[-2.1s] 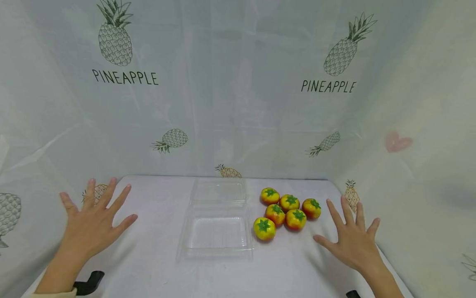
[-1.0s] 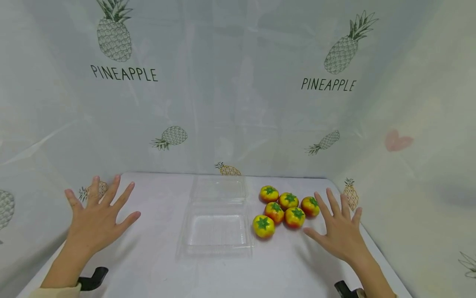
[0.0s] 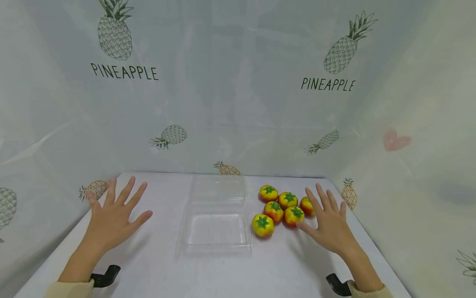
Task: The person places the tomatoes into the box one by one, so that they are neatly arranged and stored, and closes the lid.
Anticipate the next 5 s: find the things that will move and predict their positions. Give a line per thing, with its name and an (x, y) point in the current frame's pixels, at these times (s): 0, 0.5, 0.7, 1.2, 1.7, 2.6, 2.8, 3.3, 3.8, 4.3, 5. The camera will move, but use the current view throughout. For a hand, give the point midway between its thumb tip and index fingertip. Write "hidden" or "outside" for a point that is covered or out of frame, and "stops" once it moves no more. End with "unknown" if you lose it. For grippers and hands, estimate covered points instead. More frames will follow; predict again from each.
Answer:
left hand: (145, 201) (156, 202) (162, 202) (173, 207) (179, 212) (183, 222) stops
right hand: (304, 209) (295, 210) (293, 210) (284, 209) (276, 211) (262, 220) (261, 222) (262, 226) (264, 230) (262, 230) (258, 232)

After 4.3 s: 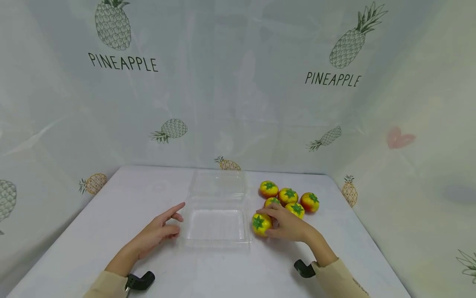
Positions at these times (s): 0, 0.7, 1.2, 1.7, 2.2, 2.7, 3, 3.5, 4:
red and yellow tomato: (261, 224) (260, 225) (263, 220) (246, 205) (219, 205) (206, 208) (201, 210) (199, 213) (198, 213)
right hand: (263, 227) (259, 228) (263, 223) (244, 207) (216, 207) (202, 210) (197, 211) stops

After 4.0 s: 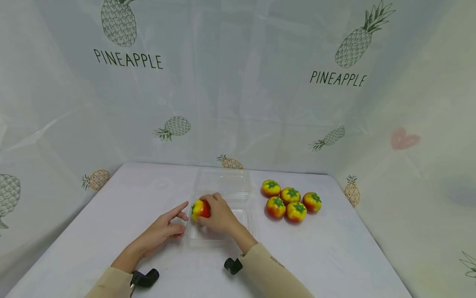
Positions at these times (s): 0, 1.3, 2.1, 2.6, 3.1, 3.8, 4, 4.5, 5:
right hand: (197, 212) (196, 212) (200, 210) (224, 206) (264, 199) (278, 205) (278, 207) (274, 209) (273, 211)

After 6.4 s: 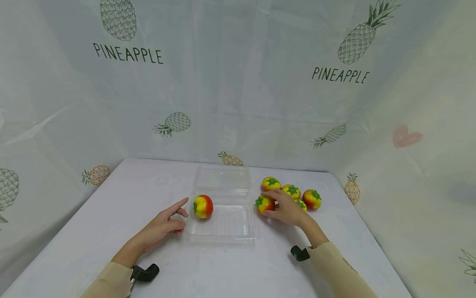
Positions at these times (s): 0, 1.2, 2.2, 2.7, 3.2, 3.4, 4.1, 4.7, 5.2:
red and yellow tomato: (266, 204) (242, 194) (227, 204) (224, 206) (223, 207) stops
right hand: (264, 206) (239, 196) (224, 206) (219, 207) (218, 207) stops

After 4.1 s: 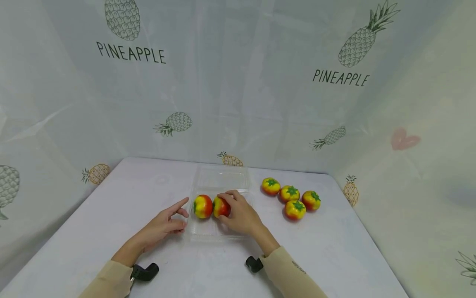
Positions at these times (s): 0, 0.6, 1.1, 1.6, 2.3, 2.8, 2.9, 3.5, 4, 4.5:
right hand: (218, 209) (217, 209) (217, 209) (217, 209) (217, 208) (218, 205) (219, 204) (233, 200) (264, 202) (294, 209)

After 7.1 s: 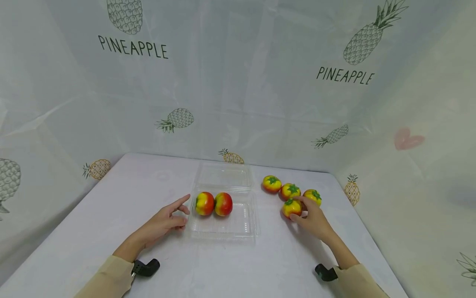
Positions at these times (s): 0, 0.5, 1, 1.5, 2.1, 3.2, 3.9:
red and yellow tomato: (292, 209) (290, 208) (285, 203) (269, 195) (251, 196) (245, 200) (243, 203)
right hand: (295, 210) (292, 210) (286, 205) (268, 196) (248, 198) (241, 202) (239, 205)

